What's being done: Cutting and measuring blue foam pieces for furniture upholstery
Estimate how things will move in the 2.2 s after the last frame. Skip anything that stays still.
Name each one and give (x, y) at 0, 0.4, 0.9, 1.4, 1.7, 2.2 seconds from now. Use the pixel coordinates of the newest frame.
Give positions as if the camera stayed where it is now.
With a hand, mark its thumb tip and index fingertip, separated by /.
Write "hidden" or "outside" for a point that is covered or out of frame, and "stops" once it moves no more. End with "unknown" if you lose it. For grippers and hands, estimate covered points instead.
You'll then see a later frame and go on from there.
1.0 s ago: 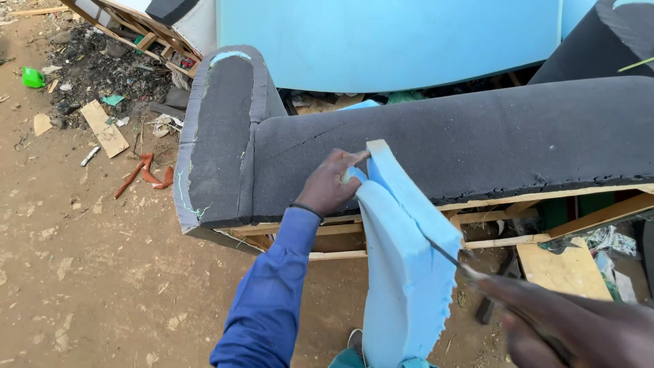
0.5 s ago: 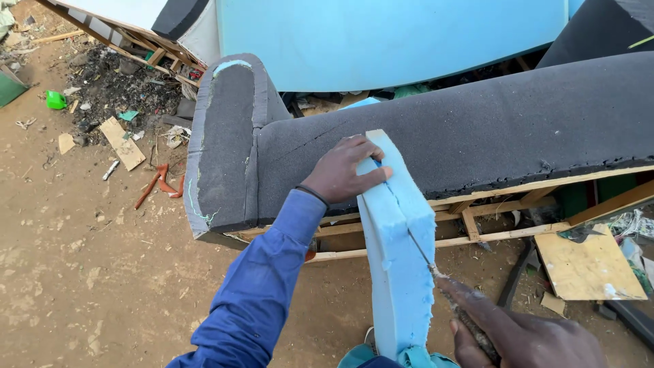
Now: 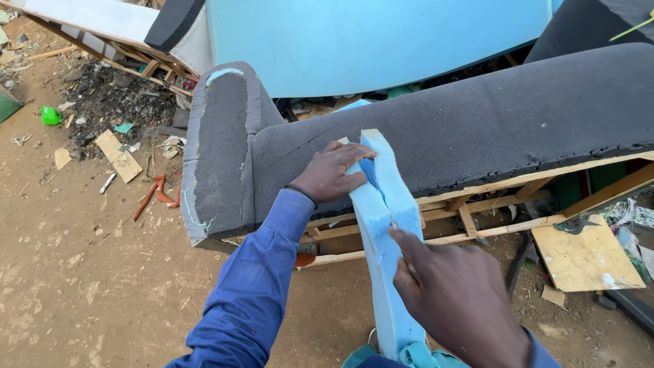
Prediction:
long kitchen knife: (399, 237) (403, 233) (425, 275) (420, 276) (430, 277) (391, 215)
left hand: (361, 175)/(375, 157) (359, 183)/(374, 156) (351, 189)/(368, 158) (357, 181)/(365, 160) (360, 189)/(370, 161) (359, 190)/(369, 162)
right hand: (404, 262)/(392, 230) (412, 264)/(400, 236) (446, 323)/(432, 277) (430, 319)/(421, 278) (450, 321)/(436, 283) (400, 236)/(396, 220)

